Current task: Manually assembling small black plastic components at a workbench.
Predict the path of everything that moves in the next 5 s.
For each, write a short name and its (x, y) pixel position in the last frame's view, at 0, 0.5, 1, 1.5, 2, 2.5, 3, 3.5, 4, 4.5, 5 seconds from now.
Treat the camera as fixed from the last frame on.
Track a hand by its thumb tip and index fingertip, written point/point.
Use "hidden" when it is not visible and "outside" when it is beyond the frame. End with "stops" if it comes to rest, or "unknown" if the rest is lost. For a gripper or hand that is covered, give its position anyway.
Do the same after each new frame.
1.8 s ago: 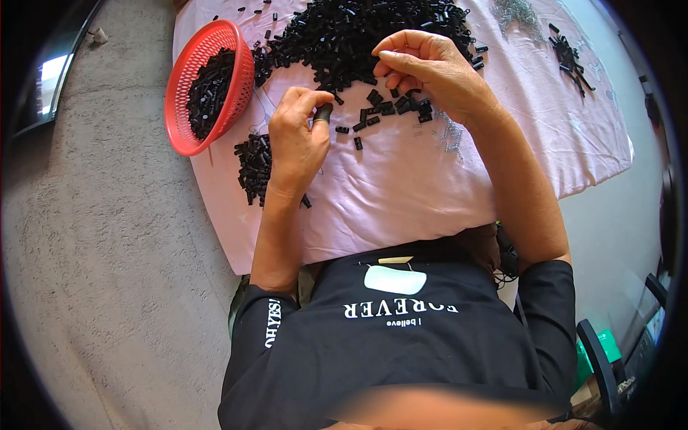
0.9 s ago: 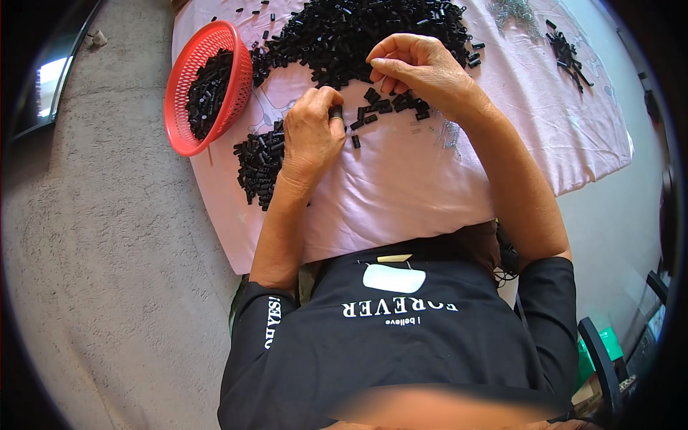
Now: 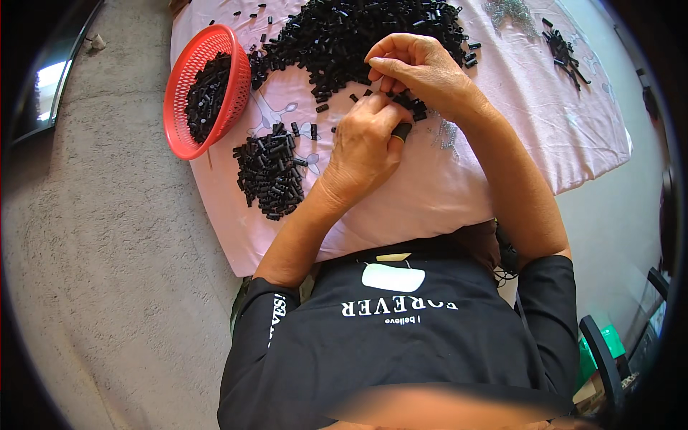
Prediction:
small black plastic clip piece: hidden hidden hidden hidden (349, 95) (351, 96) (353, 94) (358, 82) stops
left hand: (392, 128)/(404, 118) (350, 124)/(358, 110) (330, 123)/(337, 108) (333, 120)/(343, 104) (325, 119)/(338, 102) (326, 122)/(336, 103) (336, 108)/(342, 94) (344, 106)/(350, 92) stops
right hand: (369, 63)/(366, 63) (380, 76)/(373, 73) (375, 107)/(373, 104) (373, 114)/(366, 103) (356, 97)/(353, 96) (356, 90)/(351, 94) (357, 89)/(351, 92) (363, 76)/(358, 78) (365, 73)/(359, 77) (365, 70)/(359, 75) (361, 76)/(357, 81)

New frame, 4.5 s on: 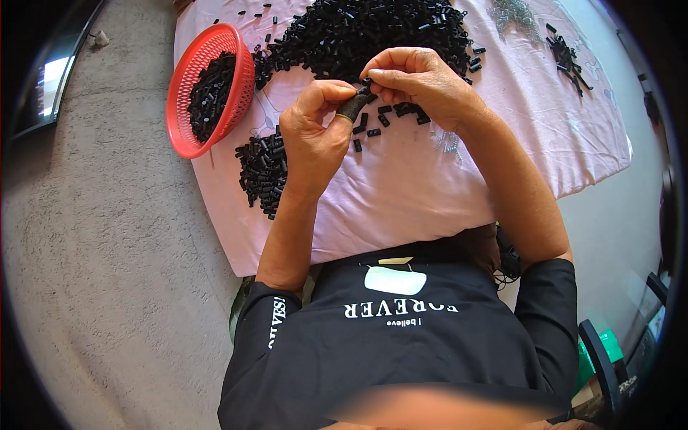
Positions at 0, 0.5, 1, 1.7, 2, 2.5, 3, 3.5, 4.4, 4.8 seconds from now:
small black plastic clip piece: (367, 82) (367, 86) (363, 86) (362, 83) (362, 88) (366, 94) (366, 101) (363, 98) hidden hidden
left hand: (349, 110)/(354, 93) (350, 106)/(354, 96) (352, 107)/(350, 97) (359, 105)/(352, 96) (364, 105)/(353, 92) (367, 113)/(364, 81) (365, 113)/(366, 88) (364, 113)/(361, 88) (313, 125)/(318, 115) (312, 118)/(317, 105)
right hand: (370, 72)/(364, 77) (367, 79)/(362, 83) (364, 81)/(356, 84) (366, 79)/(352, 80) (366, 80)/(354, 78) (368, 84)/(356, 73) (367, 92)/(358, 82) (366, 87)/(358, 84) (380, 59)/(374, 63) (377, 61)/(371, 65)

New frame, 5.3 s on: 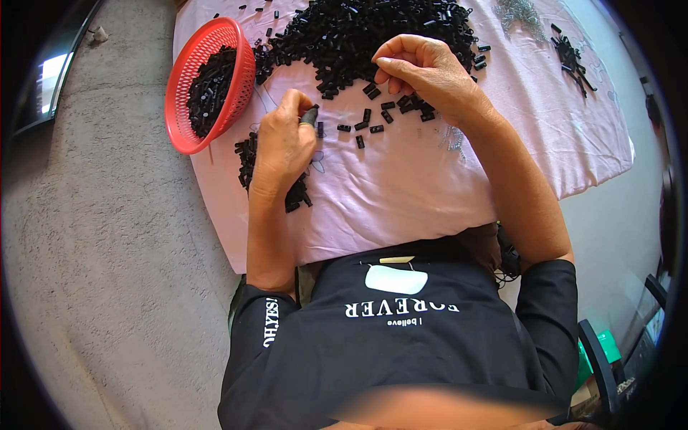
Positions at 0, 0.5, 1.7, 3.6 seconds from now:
left hand: (303, 120)/(304, 110) (300, 112)/(305, 103) (303, 122)/(307, 112) (331, 95)/(340, 80)

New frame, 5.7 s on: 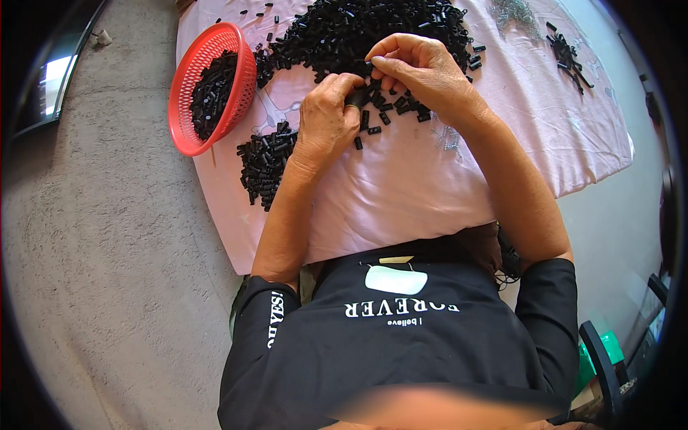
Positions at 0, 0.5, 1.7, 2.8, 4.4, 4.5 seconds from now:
small black plastic clip piece: (369, 62) (373, 61) (375, 61) (381, 47) (369, 81) (369, 80)
left hand: (345, 101)/(359, 81) (332, 101)/(341, 87) (330, 99)/(339, 88) (383, 125)/(396, 115) (356, 96)/(358, 82) (355, 96)/(357, 83)
right hand: (373, 59)/(366, 61) (377, 57)/(367, 56) (380, 55)/(369, 58) (388, 46)/(378, 44) (369, 75)/(364, 80) (369, 75)/(364, 80)

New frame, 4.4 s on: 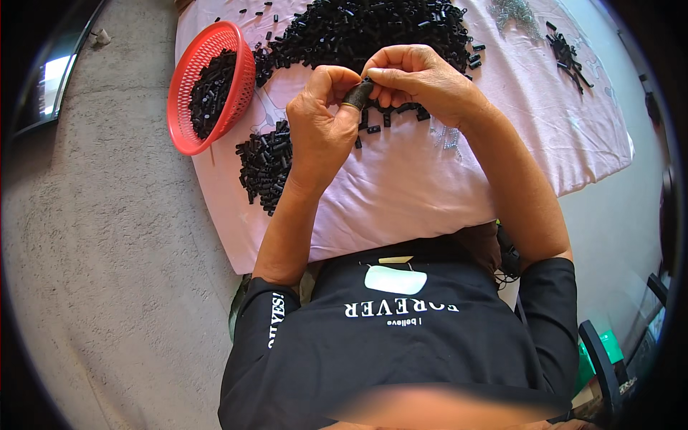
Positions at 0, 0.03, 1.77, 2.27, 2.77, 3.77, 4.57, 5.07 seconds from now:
left hand: (355, 95)/(357, 81) (354, 95)/(356, 82) (341, 104)/(354, 85) (347, 107)/(360, 91) (352, 107)/(365, 90) (343, 115)/(361, 90) (348, 124)/(358, 113) (336, 108)/(352, 92)

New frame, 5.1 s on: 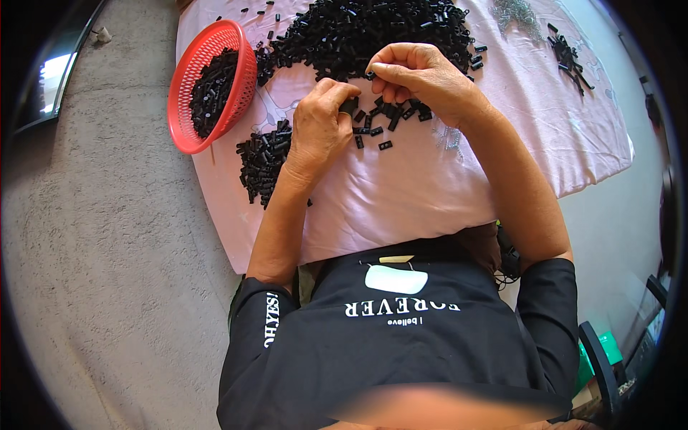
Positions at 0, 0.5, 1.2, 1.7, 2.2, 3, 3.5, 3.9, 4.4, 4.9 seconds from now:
small black plastic clip piece: (370, 75) (369, 75) (370, 77) (369, 80) (368, 83) (371, 95) (369, 93) (367, 95) hidden hidden
small black plastic clip piece: hidden hidden (362, 87) (365, 88) (365, 89) (371, 98) (370, 96) (367, 98) hidden hidden
left hand: (338, 107)/(354, 92) (344, 112)/(349, 100) (354, 98)/(357, 82) (358, 98)/(358, 88) (368, 99)/(359, 88) (368, 107)/(369, 79) (369, 106)/(366, 84) (367, 106)/(365, 86) (290, 145)/(288, 128) (313, 111)/(326, 92)
right hand: (372, 66)/(368, 73) (372, 65)/(369, 73) (372, 66)/(367, 74) (372, 71)/(364, 77) (370, 73)/(364, 81) (368, 85)/(360, 75) (368, 80)/(362, 83) (368, 86)/(361, 88) (377, 63)/(371, 69) (380, 58)/(374, 65)

